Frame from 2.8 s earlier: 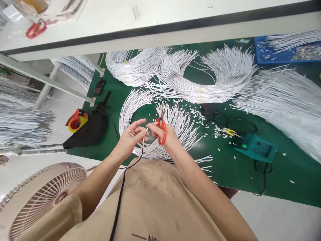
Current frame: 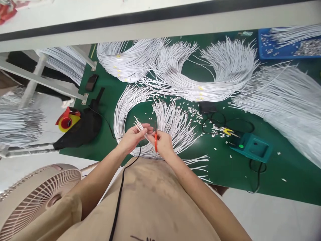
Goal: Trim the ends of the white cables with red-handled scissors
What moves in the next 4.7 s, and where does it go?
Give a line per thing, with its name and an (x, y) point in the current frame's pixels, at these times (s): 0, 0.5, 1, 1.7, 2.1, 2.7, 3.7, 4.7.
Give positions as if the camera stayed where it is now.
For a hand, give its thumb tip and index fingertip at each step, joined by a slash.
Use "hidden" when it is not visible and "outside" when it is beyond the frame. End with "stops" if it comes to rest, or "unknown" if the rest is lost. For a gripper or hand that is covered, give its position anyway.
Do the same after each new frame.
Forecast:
red-handled scissors: (156, 139) (164, 130) (159, 127) (155, 134) (153, 134) (160, 128) (157, 133) (161, 128)
small bunch of white cables: (143, 132) (139, 132) (135, 133) (135, 135) stops
right hand: (148, 135)/(150, 138) (154, 124)/(153, 126) (148, 123)/(148, 125) (153, 133)/(156, 135) (154, 132)/(156, 133) (149, 125)/(148, 125) (153, 130)/(153, 131) (150, 124)/(147, 128)

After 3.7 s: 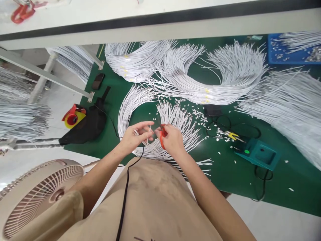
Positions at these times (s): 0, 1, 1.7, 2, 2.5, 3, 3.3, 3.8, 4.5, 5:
red-handled scissors: (162, 134) (166, 130) (162, 138) (161, 138) (160, 137) (170, 129) (157, 135) (160, 142) (165, 132) (159, 137)
left hand: (153, 133)/(154, 124) (152, 134)/(153, 124) (153, 134)/(153, 125) (153, 134)/(153, 125) (153, 136)/(154, 126) (155, 137)/(154, 124) (150, 132)/(151, 124) (142, 124)/(144, 120) (154, 134)/(154, 126) (153, 133)/(152, 130)
right hand: (158, 131)/(158, 132) (156, 125)/(153, 129) (163, 136)/(164, 138) (163, 136)/(163, 139) (162, 136)/(163, 139) (161, 122)/(160, 124) (153, 132)/(153, 133) (151, 139)/(152, 142) (155, 126)/(153, 129) (155, 135)/(158, 137)

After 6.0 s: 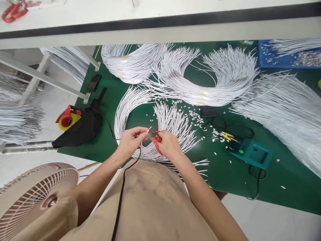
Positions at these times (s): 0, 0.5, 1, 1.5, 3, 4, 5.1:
red-handled scissors: (156, 139) (164, 133) (167, 133) (150, 145) (159, 133) (154, 138) (163, 137)
left hand: (149, 133)/(149, 131) (151, 135)/(150, 132) (152, 133)/(151, 125) (144, 128)/(145, 123) (148, 135)/(146, 127) (145, 132)/(146, 131) (145, 131)/(146, 133)
right hand: (154, 137)/(156, 140) (153, 130)/(152, 130) (160, 125)/(159, 127) (143, 141)/(145, 142) (148, 128)/(146, 131) (153, 138)/(157, 140) (153, 134)/(154, 137)

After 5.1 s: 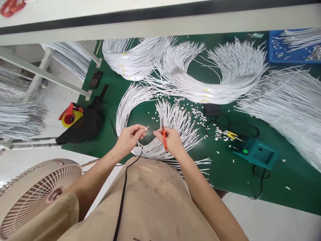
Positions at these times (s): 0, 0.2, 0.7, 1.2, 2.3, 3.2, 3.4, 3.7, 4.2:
red-handled scissors: (164, 135) (163, 132) (162, 133) (162, 132) (160, 128) (155, 134) (156, 135) (160, 130) hidden
small bunch of white cables: (140, 136) (142, 137) (146, 139) (145, 138) (145, 135) (141, 137) (141, 136) (141, 137) (147, 139)
left hand: (146, 130)/(147, 131) (147, 131)/(149, 131) (152, 132)/(153, 122) (150, 131)/(149, 121) (149, 131)/(148, 123) (146, 130)/(148, 130) (145, 130)/(147, 130) (147, 132)/(147, 131) (150, 134)/(151, 125)
right hand: (154, 132)/(155, 136) (151, 128)/(150, 128) (154, 128)/(153, 131) (155, 125)/(153, 126) (147, 124)/(148, 124) (154, 133)/(158, 135) (154, 133)/(156, 136) (150, 127)/(149, 128) unknown

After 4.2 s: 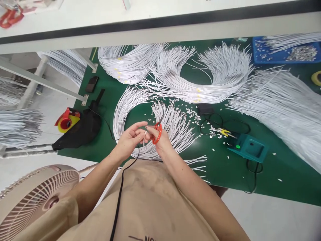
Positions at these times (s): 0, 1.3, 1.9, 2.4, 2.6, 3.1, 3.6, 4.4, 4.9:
red-handled scissors: hidden (172, 162) (160, 205) (176, 200) (186, 199) (215, 191) (185, 154) (144, 177) (152, 191)
small bunch of white cables: (143, 139) (149, 165) (161, 179) (175, 173) (177, 175) (182, 165) (147, 138) (111, 179) (120, 183)
left hand: (146, 133)/(147, 125) (154, 162)/(154, 154) (149, 184)/(155, 178) (164, 179)/(177, 171) (166, 175)/(175, 170) (172, 167)/(175, 169) (149, 141)/(151, 137) (134, 182)/(125, 178) (132, 177)/(131, 170)

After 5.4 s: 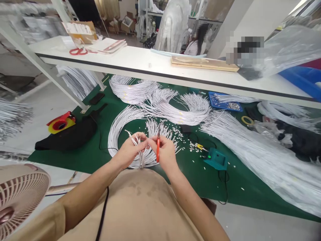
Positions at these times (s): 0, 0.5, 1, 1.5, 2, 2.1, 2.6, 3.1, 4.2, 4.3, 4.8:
red-handled scissors: (158, 146) (158, 142) (154, 149) (154, 150) (154, 152) (154, 152) (160, 144) (161, 144) (158, 141) stops
right hand: (150, 139)/(149, 142) (149, 138)/(147, 140) (153, 147)/(154, 149) (153, 148)/(155, 151) (156, 150)/(157, 154) (155, 150)/(157, 154) (151, 139)/(148, 140) (151, 140)/(149, 141) (151, 136)/(149, 138) stops

